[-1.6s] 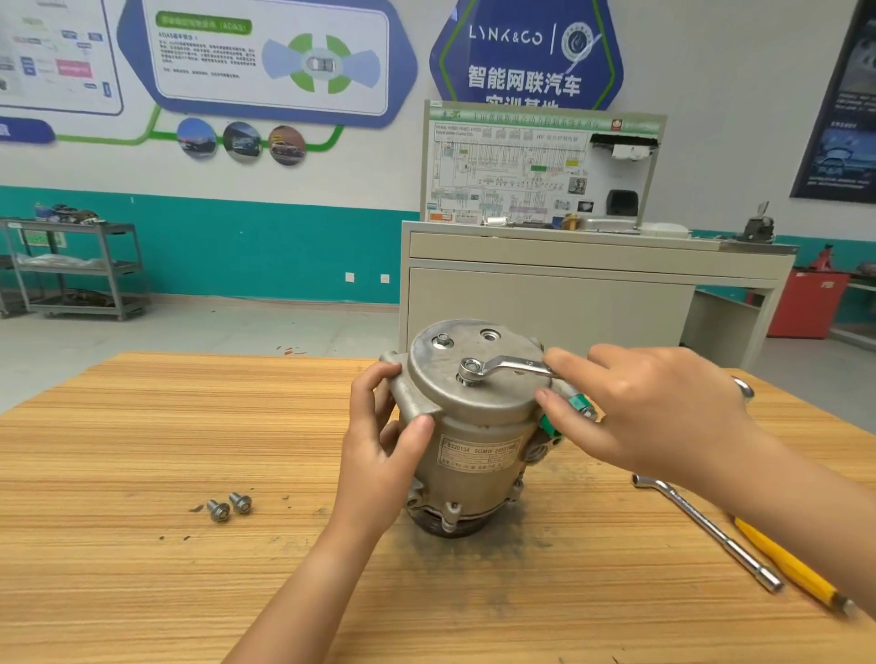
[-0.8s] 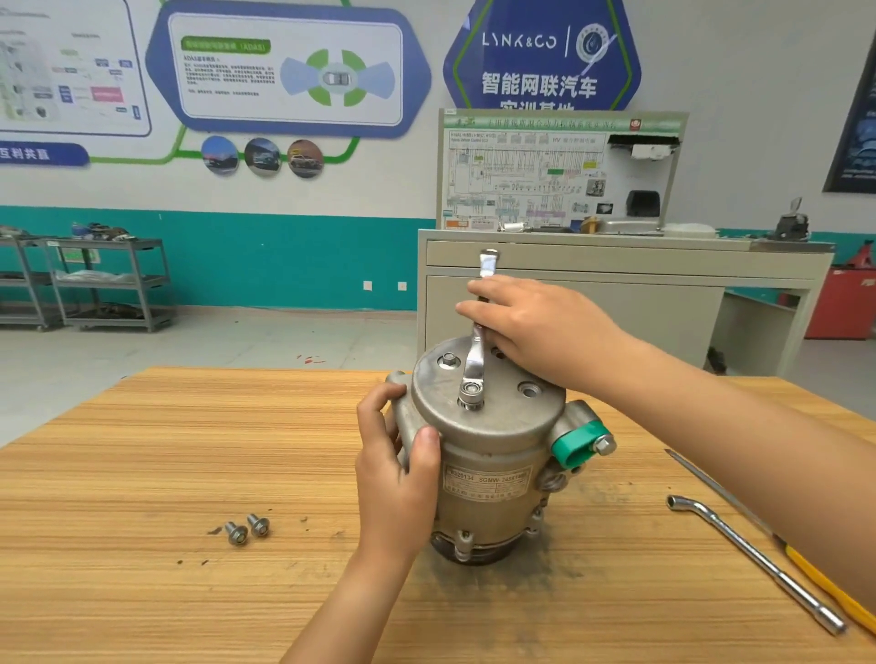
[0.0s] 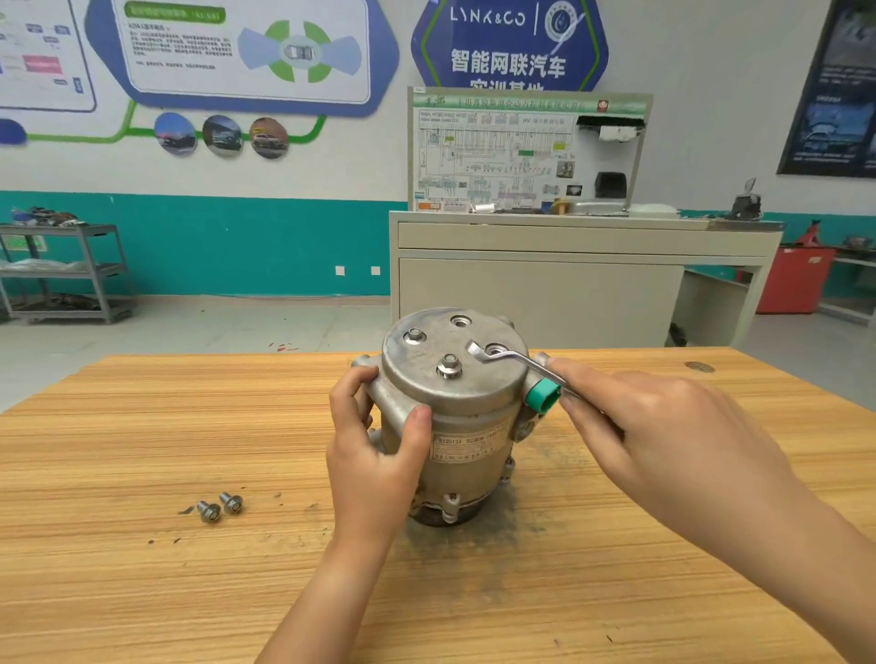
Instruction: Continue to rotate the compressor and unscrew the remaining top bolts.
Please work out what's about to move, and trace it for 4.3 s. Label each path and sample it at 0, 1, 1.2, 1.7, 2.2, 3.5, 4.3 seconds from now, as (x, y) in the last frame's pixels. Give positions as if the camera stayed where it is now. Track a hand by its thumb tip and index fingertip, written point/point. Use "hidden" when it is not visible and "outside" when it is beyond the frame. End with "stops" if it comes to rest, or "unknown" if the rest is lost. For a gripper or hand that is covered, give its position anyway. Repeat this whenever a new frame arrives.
silver offset ring wrench: (575, 393) (570, 372) (545, 327) (458, 299) (446, 299) (577, 373) (585, 407)
left hand: (421, 412)/(386, 369) (411, 405)/(394, 366) (414, 404)/(399, 364) (411, 407)/(394, 372) (407, 406)/(390, 365) (432, 411)/(399, 358) (439, 413)/(400, 360)
right hand: (563, 402)/(524, 354) (517, 389)/(538, 358) (515, 336)/(502, 288) (428, 284)/(418, 255) (445, 291)/(404, 260) (563, 365)/(523, 310) (564, 395)/(496, 307)

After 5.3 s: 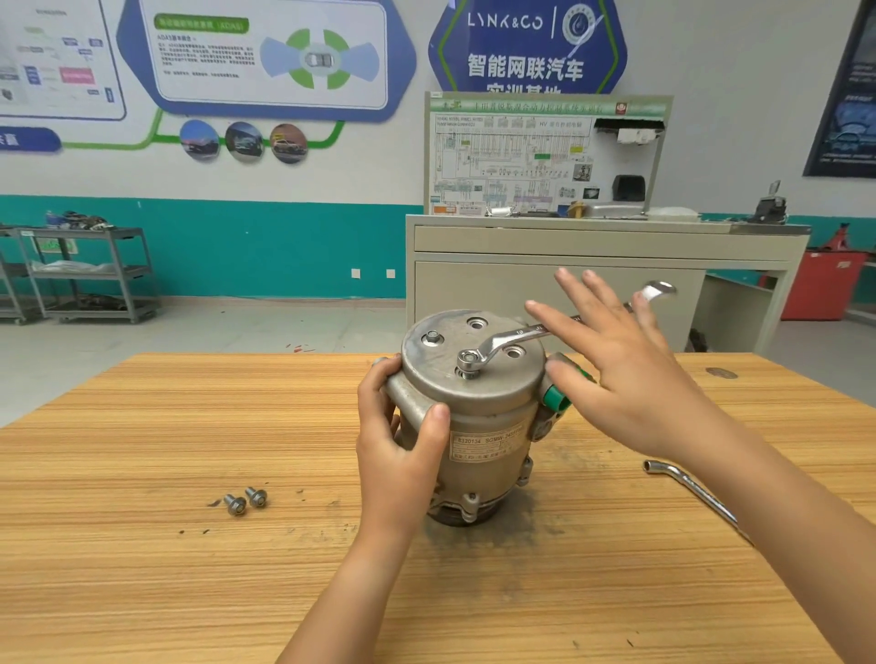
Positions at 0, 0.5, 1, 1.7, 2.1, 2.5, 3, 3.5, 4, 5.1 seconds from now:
silver offset ring wrench: (561, 326) (501, 304) (480, 299) (524, 243) (585, 380) (600, 394) (602, 405) (603, 365) (540, 310) (585, 297)
left hand: (443, 410)/(412, 358) (444, 396)/(423, 348) (425, 398)/(410, 351) (436, 400)/(418, 348) (446, 408)/(416, 356) (450, 407)/(419, 354) (452, 409)/(418, 358) (453, 408)/(417, 356) (443, 402)/(423, 347) (448, 397)/(424, 351)
right hand: (536, 348)/(511, 291) (476, 304)/(460, 252) (455, 290)/(459, 246) (503, 249)/(510, 207) (562, 387)/(506, 318) (557, 372)/(498, 304) (577, 390)/(498, 302) (538, 375)/(554, 347) (529, 314)/(511, 267) (578, 319)/(562, 251)

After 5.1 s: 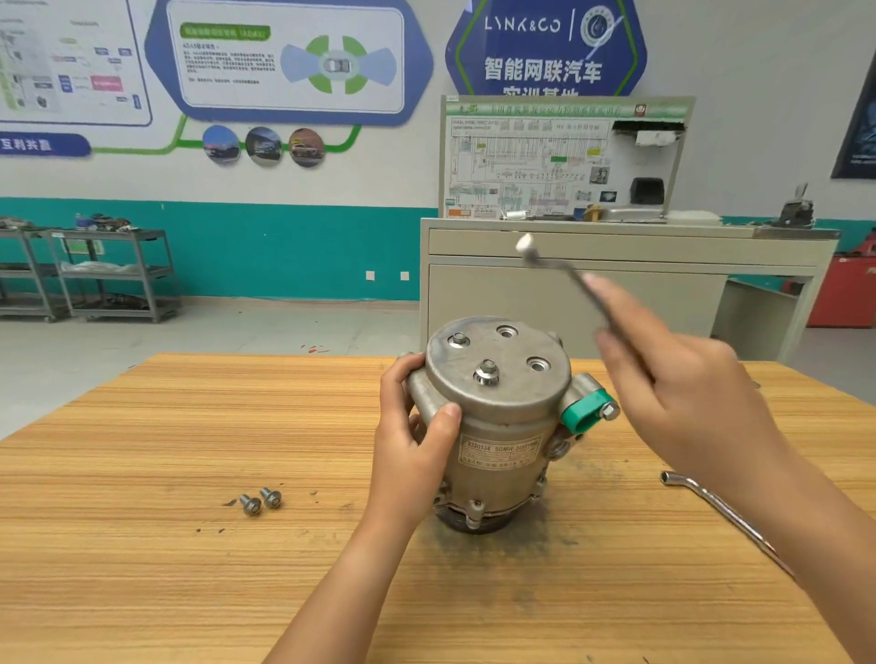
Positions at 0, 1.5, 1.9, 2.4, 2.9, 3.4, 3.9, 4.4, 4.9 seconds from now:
silver offset ring wrench: (602, 308) (502, 307) (514, 265) (597, 364) (634, 402) (567, 330) (441, 303) (578, 332) (629, 417)
right hand: (595, 330)/(579, 260) (498, 290)/(476, 261) (493, 251)/(492, 243) (585, 372)/(545, 314) (601, 394)/(541, 316) (557, 337)/(546, 312) (444, 296)/(421, 279) (565, 341)/(532, 289) (621, 415)/(519, 321)

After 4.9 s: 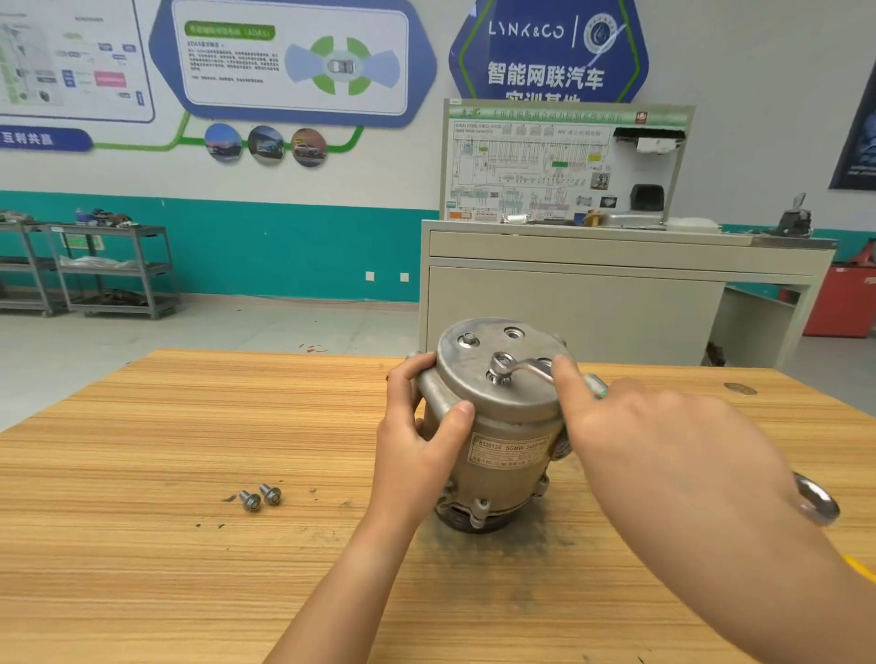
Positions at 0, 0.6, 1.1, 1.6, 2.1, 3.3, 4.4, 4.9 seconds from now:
silver offset ring wrench: (630, 418) (624, 364) (523, 309) (570, 260) (587, 381) (520, 310) (644, 395) (627, 407)
left hand: (468, 407)/(446, 354) (470, 402)/(451, 351) (458, 393)/(452, 345) (452, 389)/(446, 345) (457, 404)/(442, 353) (472, 400)/(453, 350) (467, 405)/(450, 351) (467, 409)/(448, 357)
right hand: (621, 415)/(523, 321) (585, 380)/(577, 342) (505, 305)/(487, 249) (530, 247)/(534, 214) (596, 413)/(558, 357) (524, 309)/(508, 291) (614, 390)/(548, 300) (587, 410)/(582, 371)

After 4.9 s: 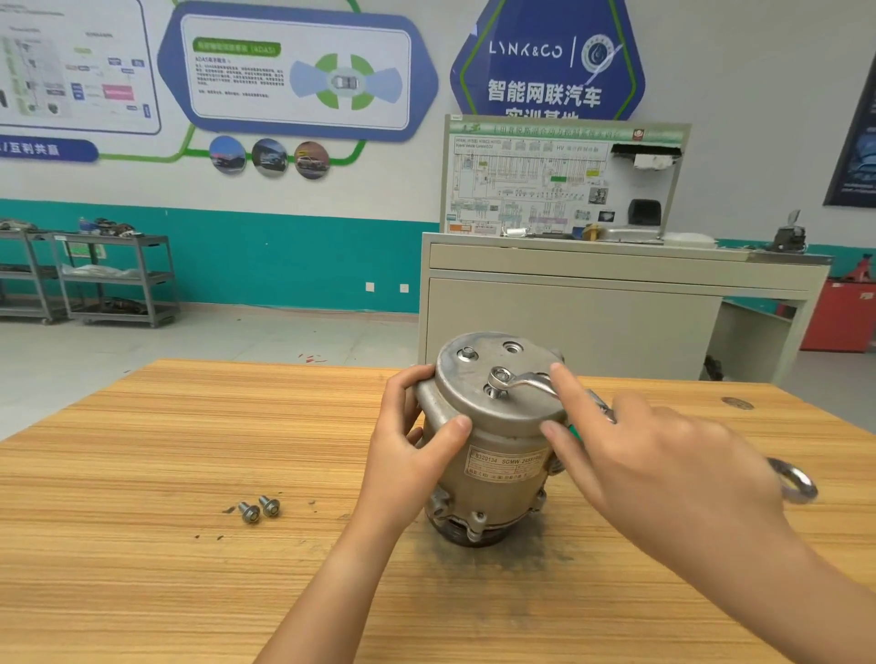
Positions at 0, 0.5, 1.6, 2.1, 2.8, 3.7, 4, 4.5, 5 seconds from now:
metal compressor: (495, 437) (501, 434) (490, 435) (484, 437) (471, 437) (488, 430) (475, 427) (457, 419) (473, 423)
silver offset ring wrench: (623, 422) (494, 323) (489, 302) (480, 307) (474, 290) (564, 394) (568, 407) (561, 419) (570, 419)
short steel bolt: (498, 385) (495, 379) (241, 414) (240, 517) hidden (257, 509) stops
short steel bolt: (467, 353) (467, 353) (467, 353) (467, 353) (467, 353) (467, 353) (467, 353) (446, 388) (452, 381)
left hand: (466, 422)/(448, 370) (466, 409)/(454, 358) (254, 415)/(259, 405) (231, 536)/(249, 502) (380, 390)/(384, 357) (496, 469)/(484, 430) (505, 486)/(510, 437) (534, 491)/(527, 447) (519, 493)/(485, 431)
right hand: (583, 425)/(579, 386) (484, 314)/(463, 292) (478, 308)/(464, 302) (468, 314)/(462, 322) (462, 287)/(459, 286) (528, 369)/(512, 345) (527, 397)/(483, 338) (510, 406)/(455, 331) (503, 463)/(522, 400)

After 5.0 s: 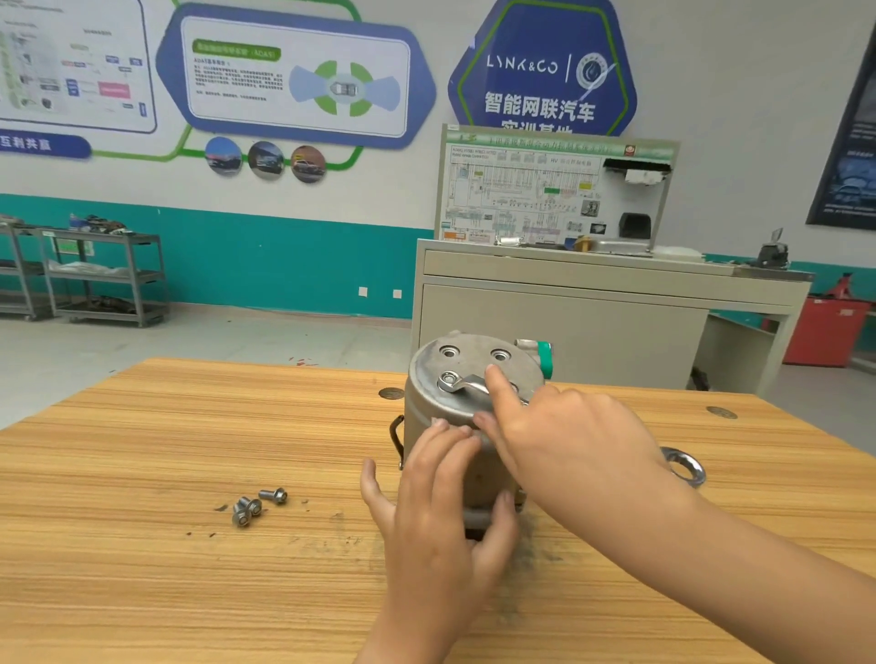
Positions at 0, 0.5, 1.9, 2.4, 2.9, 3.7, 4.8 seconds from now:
metal compressor: (468, 422) (455, 428) (475, 434) (483, 434) (513, 424) (487, 434) (480, 435)
silver offset ring wrench: (561, 420) (543, 404) (513, 326) (473, 311) (396, 337) (499, 310) (549, 337)
short steel bolt: (449, 381) (432, 379) (447, 358) (460, 356) (487, 350) (454, 357) (450, 353)
left hand: (512, 490)/(480, 429) (547, 486)/(405, 385) (463, 454)/(415, 367) (468, 450)/(431, 367) (489, 424)/(449, 356) (468, 454)/(427, 365) (461, 453)/(423, 366)
right hand: (496, 462)/(515, 402) (455, 405)/(452, 336) (513, 286)/(530, 259) (459, 284)/(492, 250) (252, 358)/(291, 320) (496, 246)/(519, 272) (618, 321)/(602, 310)

